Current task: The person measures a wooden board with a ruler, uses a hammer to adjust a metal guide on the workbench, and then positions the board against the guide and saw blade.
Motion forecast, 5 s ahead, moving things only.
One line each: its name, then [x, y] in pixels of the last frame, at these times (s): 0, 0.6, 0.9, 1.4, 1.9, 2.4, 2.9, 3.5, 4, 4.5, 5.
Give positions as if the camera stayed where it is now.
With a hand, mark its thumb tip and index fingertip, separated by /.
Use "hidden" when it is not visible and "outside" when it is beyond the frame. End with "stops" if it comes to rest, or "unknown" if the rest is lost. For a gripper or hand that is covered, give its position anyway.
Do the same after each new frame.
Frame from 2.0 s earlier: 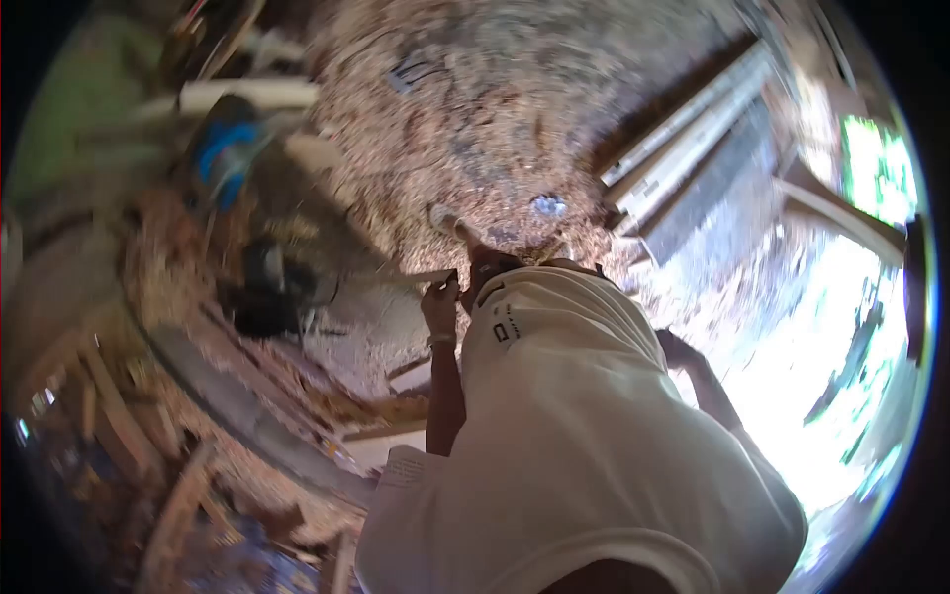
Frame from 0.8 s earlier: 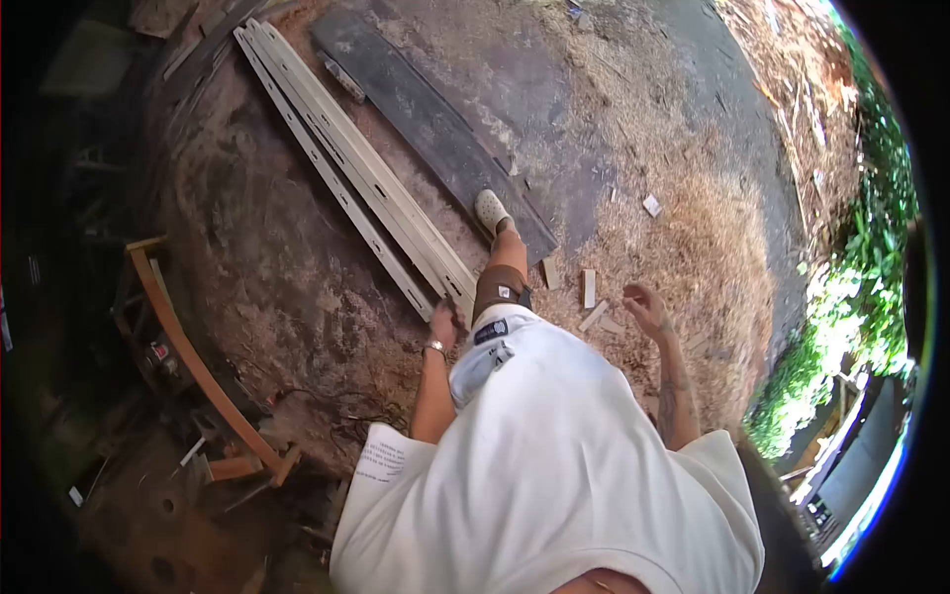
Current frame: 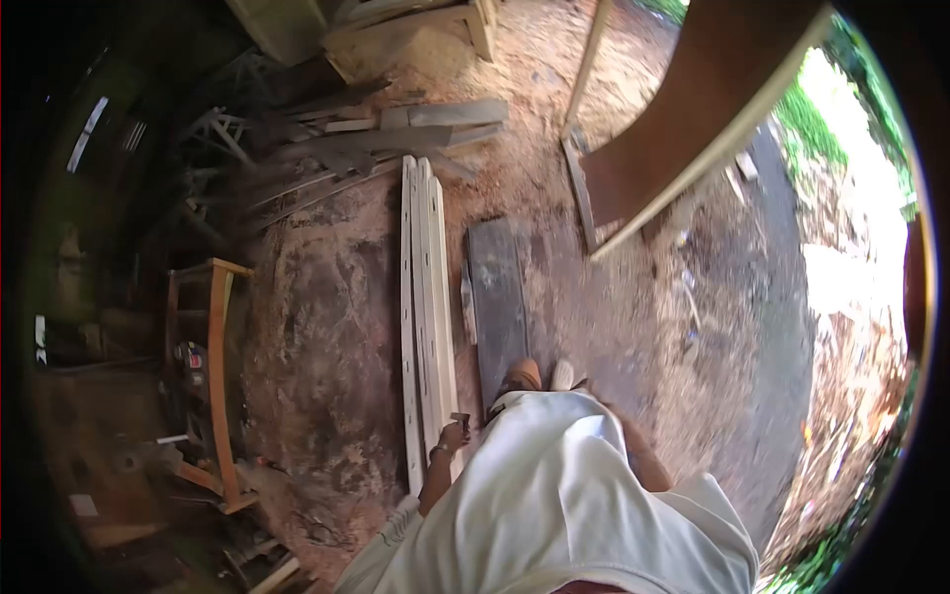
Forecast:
metal try square ruler: [459, 425] [433, 218] [413, 60] [458, 5] outside outside outside outside outside stops
left hand: [462, 417]/[469, 427] [450, 219]/[448, 217] [428, 67]/[429, 71] [478, 8]/[478, 9] outside outside outside outside outside stops
right hand: [621, 393]/[613, 394] [579, 184]/[575, 192] [581, 115]/[580, 123] outside outside outside outside stops

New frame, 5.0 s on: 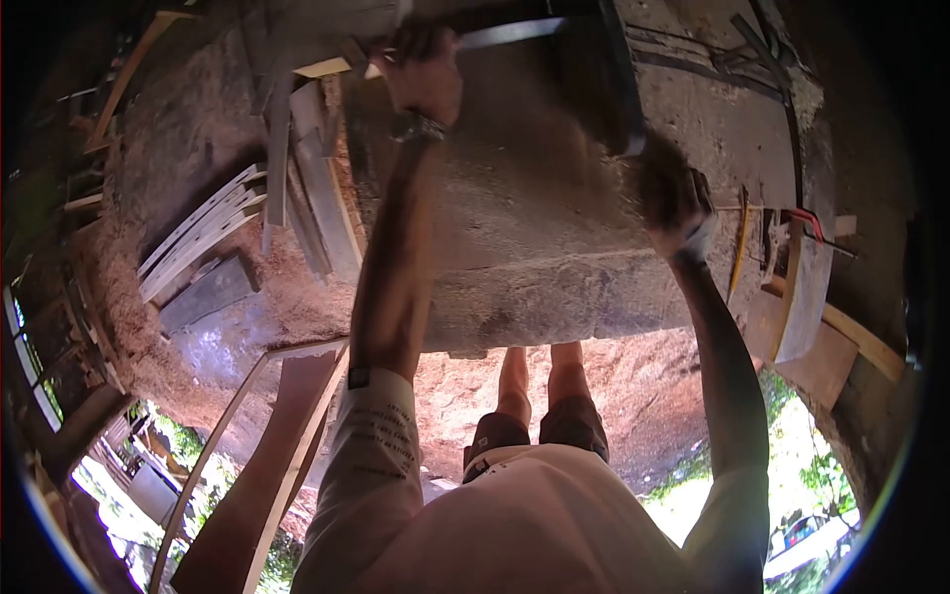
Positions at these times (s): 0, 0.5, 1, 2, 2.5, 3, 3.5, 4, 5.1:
metal try square ruler: [475, 39] [465, 217] [604, 154] [694, 148] [429, 306] [466, 305] [619, 292] [603, 344] [534, 443]
thick pale wooden board: [319, 30] [319, 30] [319, 30] [359, 105] [388, 193] [347, 243] [403, 414] [470, 397] [410, 510]
left hand: [448, 41]/[451, 37] [495, 262]/[487, 265] [420, 114]/[424, 110] [289, 236]/[285, 216] [431, 337]/[423, 301] [475, 381]/[431, 309] [450, 431]/[449, 415] [450, 426]/[441, 418] [457, 453]/[441, 436]
right hand: [662, 183]/[669, 163] [659, 195]/[666, 176] [627, 228]/[641, 208] [669, 215]/[667, 205] [418, 430]/[457, 354] [503, 407]/[515, 367] [656, 358]/[645, 356] [654, 373]/[647, 369] [602, 432]/[624, 421]

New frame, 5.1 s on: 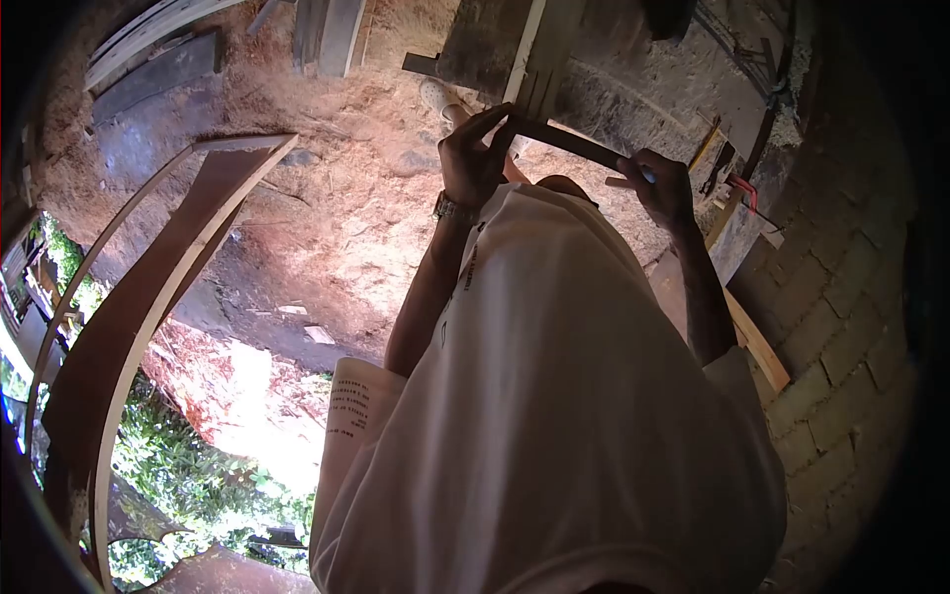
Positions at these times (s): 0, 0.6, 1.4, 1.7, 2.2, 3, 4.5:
left hand: [511, 125]/[506, 105] [513, 126]/[508, 108] [546, 118]/[519, 109] [511, 111]/[507, 110] [522, 127]/[513, 112] [517, 127]/[508, 112] [495, 115]/[490, 107]

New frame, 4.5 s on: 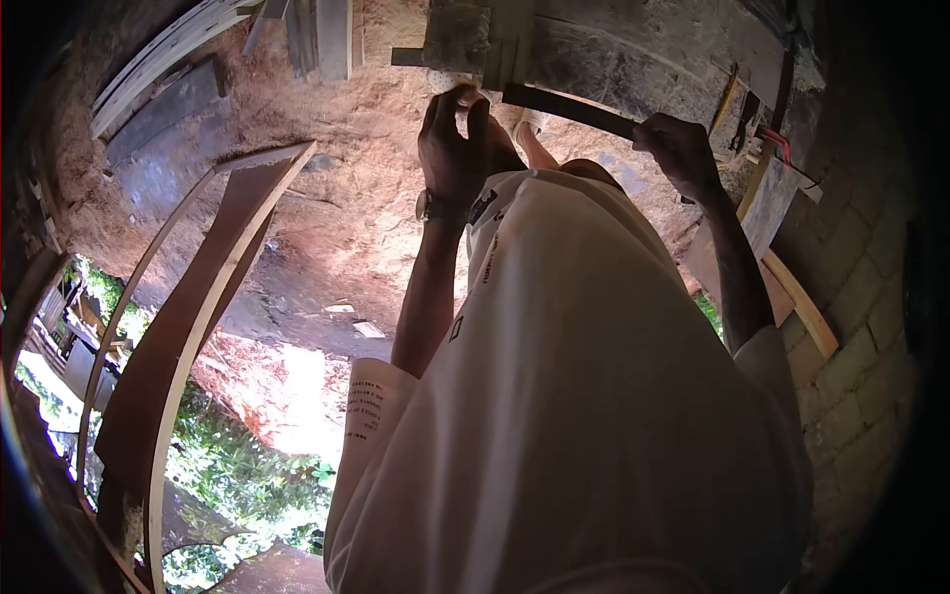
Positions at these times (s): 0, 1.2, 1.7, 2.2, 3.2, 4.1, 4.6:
metal try square ruler: [576, 110] [558, 104] stops
left hand: [480, 98]/[474, 90] [478, 101]/[453, 81] [475, 95]/[448, 71] [487, 99]/[460, 74] stops
right hand: [636, 130]/[640, 135] [622, 121]/[630, 129] stops

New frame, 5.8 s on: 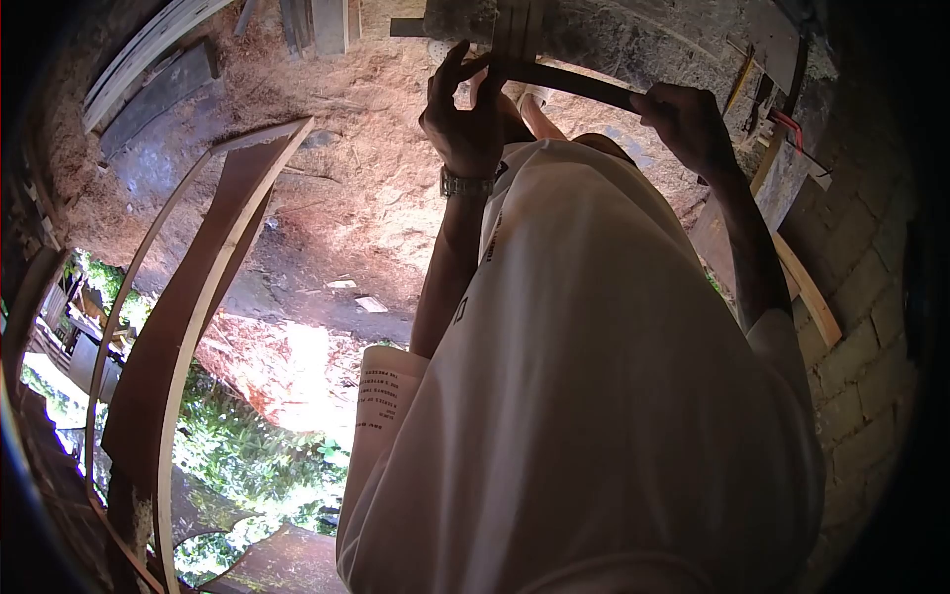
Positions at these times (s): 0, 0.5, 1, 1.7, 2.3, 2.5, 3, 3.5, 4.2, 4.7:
metal try square ruler: [573, 83] [572, 82] [570, 82] [569, 80] [570, 79] [571, 80] [587, 72] [686, 53] outside outside
thick pale wooden board: [517, 28] [517, 28] [517, 28] [517, 28] [517, 28] [517, 28] [517, 28] outside hidden hidden
left hand: [497, 72]/[466, 46] [496, 73]/[464, 45] [499, 73]/[465, 50] [499, 73]/[478, 56] [497, 73]/[475, 58] [498, 72]/[471, 54] [459, 47]/[440, 24] outside unknown
right hand: [634, 99]/[649, 112] [641, 99]/[652, 110] [636, 98]/[644, 109] [635, 94]/[643, 107] [636, 92]/[644, 108] [636, 92]/[644, 108] [657, 94]/[665, 106] [707, 93]/[697, 108] outside outside

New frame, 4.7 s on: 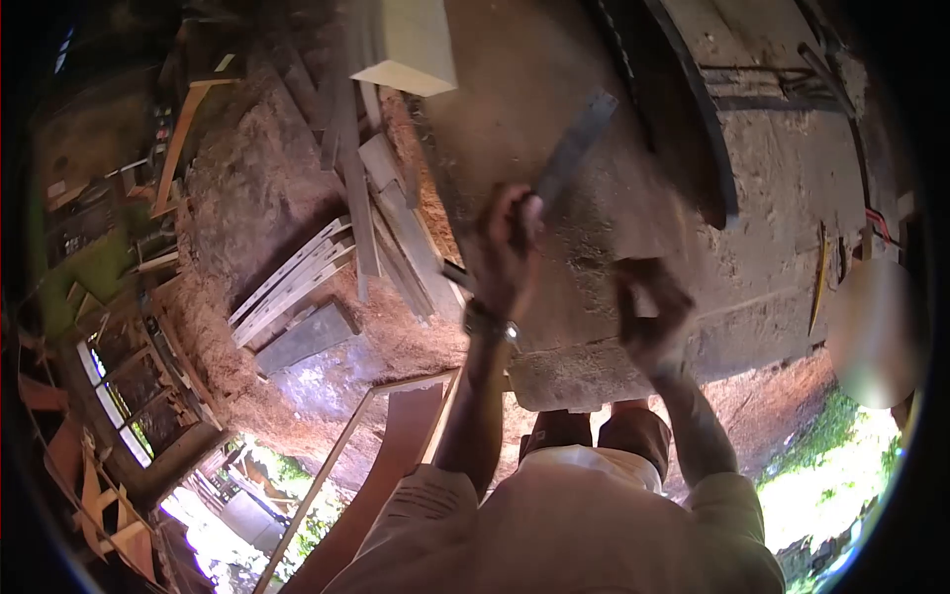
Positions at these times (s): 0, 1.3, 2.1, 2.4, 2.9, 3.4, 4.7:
metal try square ruler: [549, 175] [574, 125] [568, 123] [555, 124] stops
metal T-handle clamp screw: [825, 77] [812, 61] [817, 82] stops
left hand: [530, 196]/[530, 195] [583, 116]/[563, 114] [574, 109]/[554, 115] [574, 107]/[554, 112] [571, 109]/[554, 107] [572, 107]/[555, 112] [571, 109]/[554, 115]
right hand: [631, 281]/[625, 265] [788, 83]/[791, 57] [831, 101]/[805, 74] unknown

